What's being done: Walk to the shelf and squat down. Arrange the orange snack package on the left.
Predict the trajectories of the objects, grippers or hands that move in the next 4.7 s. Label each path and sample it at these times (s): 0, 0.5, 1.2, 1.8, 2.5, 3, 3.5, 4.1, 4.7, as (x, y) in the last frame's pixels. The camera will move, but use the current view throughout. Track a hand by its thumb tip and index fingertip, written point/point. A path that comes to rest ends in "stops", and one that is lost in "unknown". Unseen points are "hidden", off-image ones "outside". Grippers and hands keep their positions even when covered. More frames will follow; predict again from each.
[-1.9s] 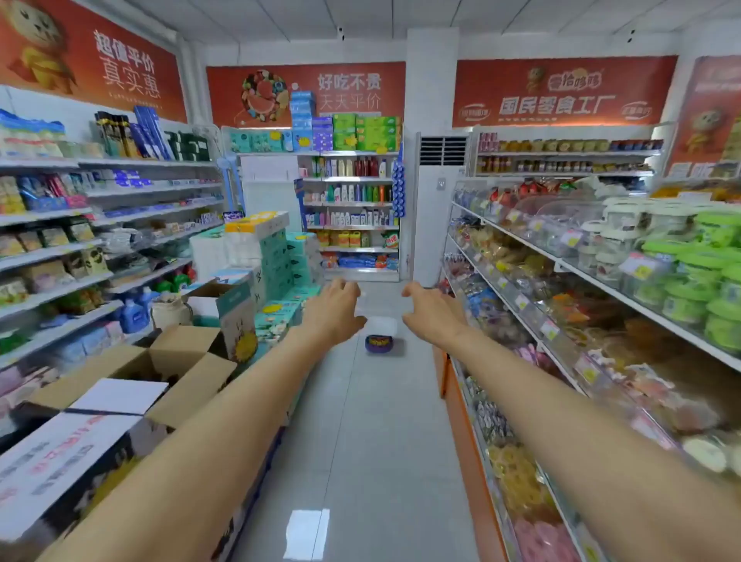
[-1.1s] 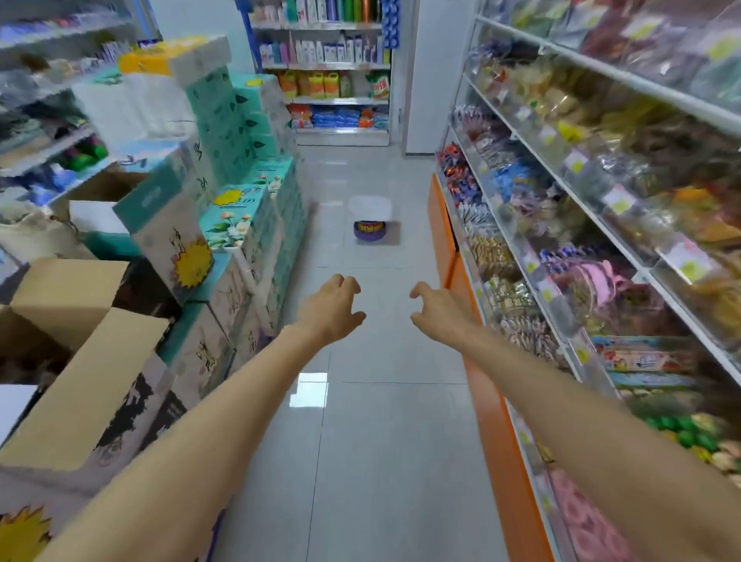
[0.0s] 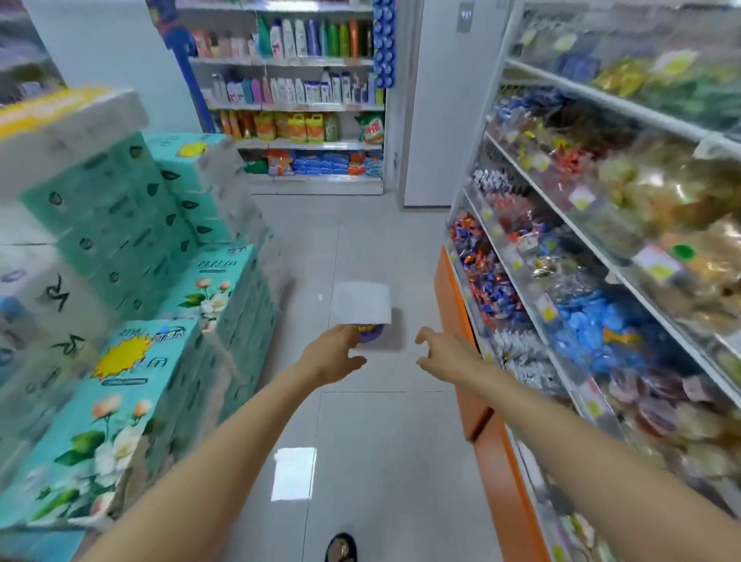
left hand: (363, 355)/(356, 337) (391, 261)/(388, 255) (436, 200)/(434, 200) (459, 193)/(463, 197) (458, 216)/(462, 220) (457, 254)/(459, 260) (468, 260)/(472, 263) stops
right hand: (420, 355)/(417, 335) (423, 265)/(424, 257) (457, 209)/(456, 207) (466, 202)/(466, 205) (458, 217)/(461, 216) (465, 257)/(472, 253) (468, 265)/(472, 262) stops

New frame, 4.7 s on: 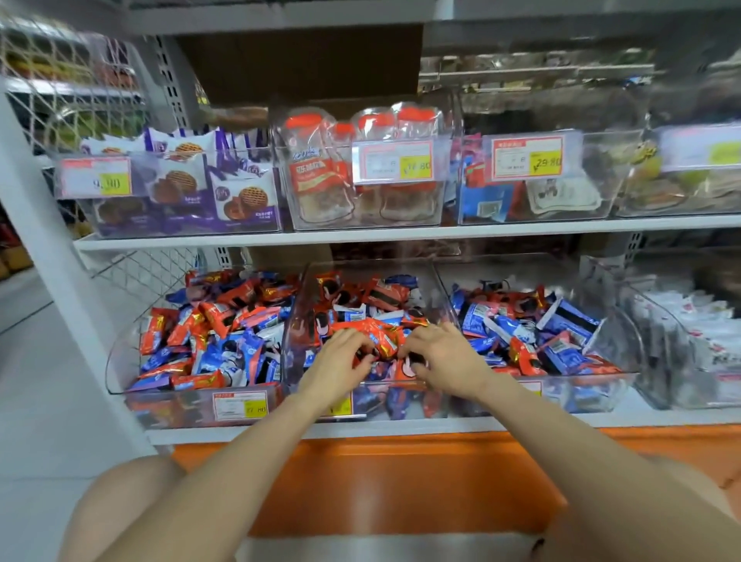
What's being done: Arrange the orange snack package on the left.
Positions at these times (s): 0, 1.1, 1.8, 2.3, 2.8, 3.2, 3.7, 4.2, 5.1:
orange snack packet: (351, 328) (303, 297) (231, 340) (225, 337) (225, 337) (225, 337) (225, 337) (225, 337) (215, 327)
orange snack packet: (386, 341) (352, 325) (270, 325) stops
orange snack packet: hidden (346, 365) (346, 365) (346, 365) (350, 367) (286, 284) (232, 309) (205, 298) (205, 298)
orange snack packet: hidden hidden hidden (365, 344) (367, 340) (331, 283) (266, 300) (255, 293) (255, 293)
left hand: (371, 351)/(372, 344) (296, 292)/(291, 292) (227, 340)/(225, 337) (309, 323)/(308, 309) (354, 366)/(354, 346) (291, 290)/(279, 277) (228, 297)/(231, 298) (233, 330)/(217, 308) (211, 329)/(194, 311)
right hand: (409, 359)/(396, 347) (360, 308)/(366, 300) (296, 307)/(279, 303) (373, 304)/(362, 300) (365, 351)/(379, 333) (337, 291)/(343, 273) (293, 290)/(280, 291) (263, 328)/(263, 304) (270, 316)/(275, 303)

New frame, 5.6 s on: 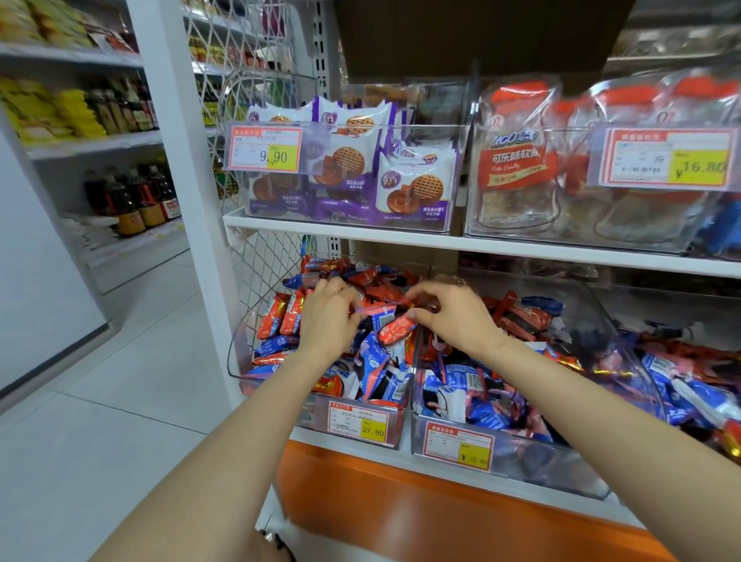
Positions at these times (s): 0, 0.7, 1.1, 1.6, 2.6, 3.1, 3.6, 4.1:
blue and pink snack packet: (382, 313) (385, 292) (390, 303) (391, 308) (470, 305) (495, 359) stops
blue and pink snack packet: (276, 344) (276, 344) (276, 344) (290, 345) (417, 311) (505, 408) stops
blue and pink snack packet: (373, 363) (373, 363) (373, 363) (373, 363) (373, 363) (373, 363) (373, 363) (382, 326)
left hand: (363, 306)/(358, 304) (285, 300)/(284, 290) (279, 310)/(281, 299) (298, 337)/(279, 325) (393, 286)/(388, 293) (361, 306)/(361, 302) (337, 357)/(339, 346) (291, 321)/(293, 309)
right hand: (404, 310)/(404, 296) (394, 292)/(395, 282) (402, 304)/(404, 294) (408, 310)/(408, 300) (484, 290)/(494, 294) (468, 319)/(462, 312) (386, 361)/(374, 335) (394, 320)/(394, 309)

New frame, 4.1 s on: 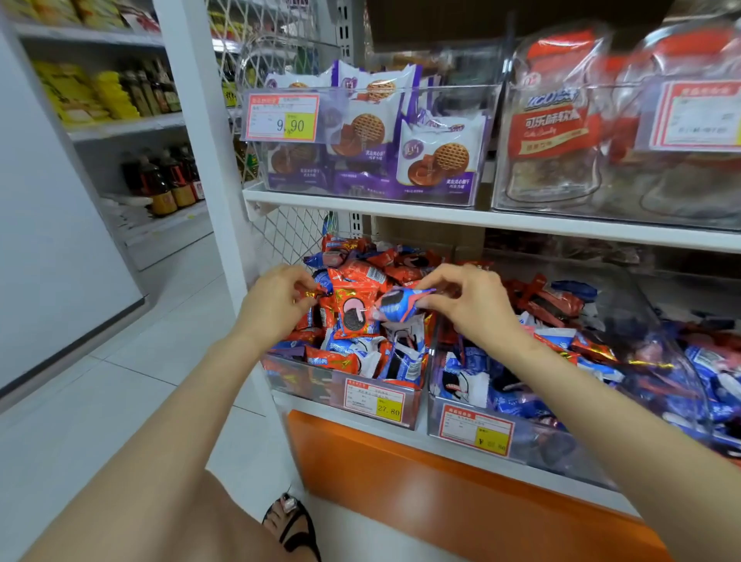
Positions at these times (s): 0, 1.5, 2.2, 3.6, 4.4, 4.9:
blue and pink snack packet: (401, 305) (444, 300) (553, 296) hidden (471, 358) (471, 358)
blue and pink snack packet: hidden (339, 245) (505, 287) hidden hidden hidden
blue and white snack packet: (402, 363) (402, 363) (402, 363) (402, 363) (435, 301) (456, 306)
left hand: (310, 298)/(312, 287) (334, 234)/(335, 232) (482, 285)/(488, 282) (387, 344)/(391, 337) (379, 350)/(383, 333) (376, 337)/(377, 334)
right hand: (414, 300)/(414, 289) (461, 299)/(462, 292) (564, 297)/(569, 288) (433, 329)/(426, 327) (436, 308)/(445, 295) (464, 307)/(462, 296)

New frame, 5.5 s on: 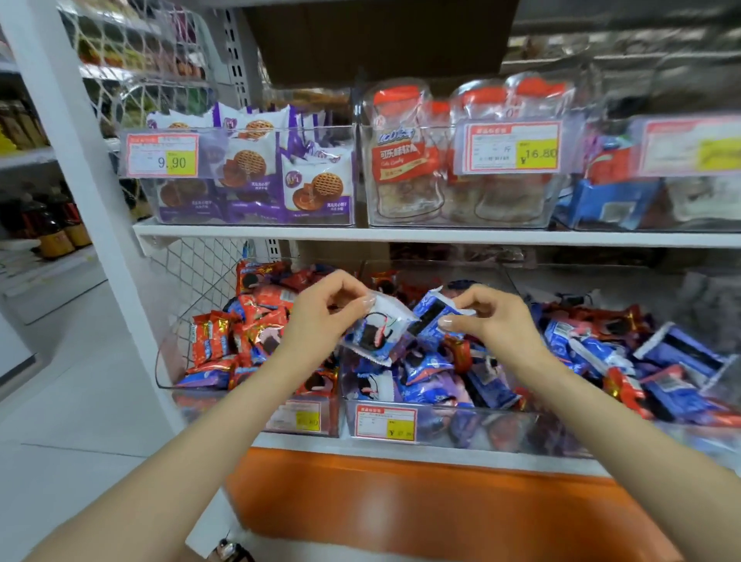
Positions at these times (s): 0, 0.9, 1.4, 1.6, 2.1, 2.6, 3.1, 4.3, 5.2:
orange snack packet: (269, 333) (269, 333) (269, 338) (269, 340) (247, 325) (225, 311) (225, 311) hidden hidden
blue and white snack packet: (437, 315) (573, 339) hidden hidden hidden hidden hidden hidden hidden
blue and white snack packet: hidden hidden hidden hidden (279, 341) (285, 344) hidden (248, 316) (580, 342)
blue and white snack packet: hidden hidden hidden hidden (322, 350) (322, 350) (322, 350) (312, 315) (630, 324)
left hand: (369, 300)/(369, 302) (453, 325)/(459, 322) (283, 328)/(284, 316) (283, 372)/(280, 335) (253, 330)/(247, 305) (296, 359)/(301, 322) (286, 332)/(287, 334) (230, 286)/(226, 291) (572, 286)/(557, 284)
right hand: (436, 325)/(453, 317) (559, 312)/(552, 303) (399, 325)/(388, 318) (370, 325)/(359, 322) (324, 309)/(325, 305) (332, 310)/(332, 311) (331, 323)/(328, 322) (332, 297)/(330, 301) (661, 308)/(659, 302)

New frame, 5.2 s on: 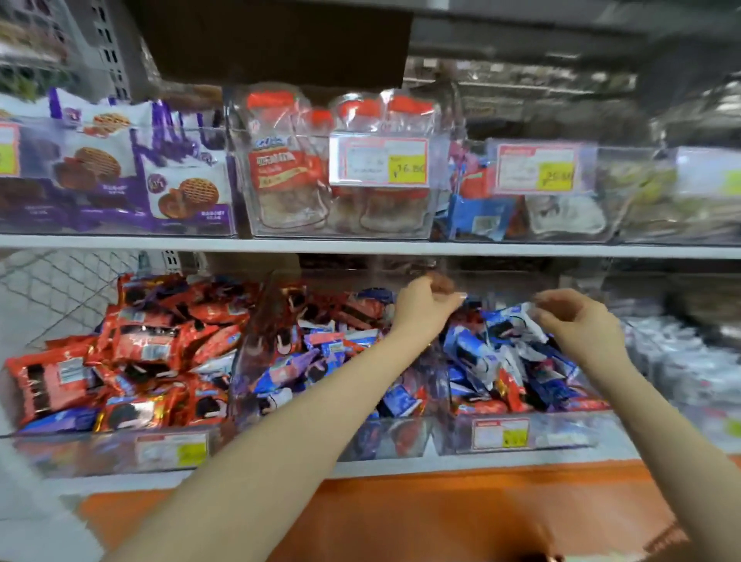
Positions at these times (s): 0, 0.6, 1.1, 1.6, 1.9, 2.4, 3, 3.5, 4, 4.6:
orange snack packet: (209, 348) (209, 348) (209, 348) (209, 348) (209, 348) (209, 348) (215, 349) (220, 349) (203, 380) (203, 380)
orange snack packet: (221, 311) (221, 311) (221, 311) (221, 311) (220, 316) (221, 334) hidden hidden hidden hidden
blue and white snack packet: (217, 366) (217, 366) (217, 366) (217, 366) (217, 366) (217, 366) (202, 351) (273, 311) (274, 313) (284, 322)
left hand: (460, 293)/(449, 291) (238, 335)/(244, 328) (123, 363)/(126, 349) (155, 362)/(143, 312) (158, 347)/(151, 308) (183, 355)/(180, 339) (179, 332)/(173, 333) (223, 361)/(223, 329) (207, 330)/(192, 292) (182, 291)/(182, 272)
right hand: (532, 310)/(531, 305) (353, 340)/(343, 338) (244, 343)/(231, 342) (216, 328)/(210, 292) (206, 337)/(199, 307) (215, 339)/(211, 311) (169, 358)/(181, 335) (284, 309)/(287, 311) (285, 310)/(287, 313) (292, 318)/(297, 322)

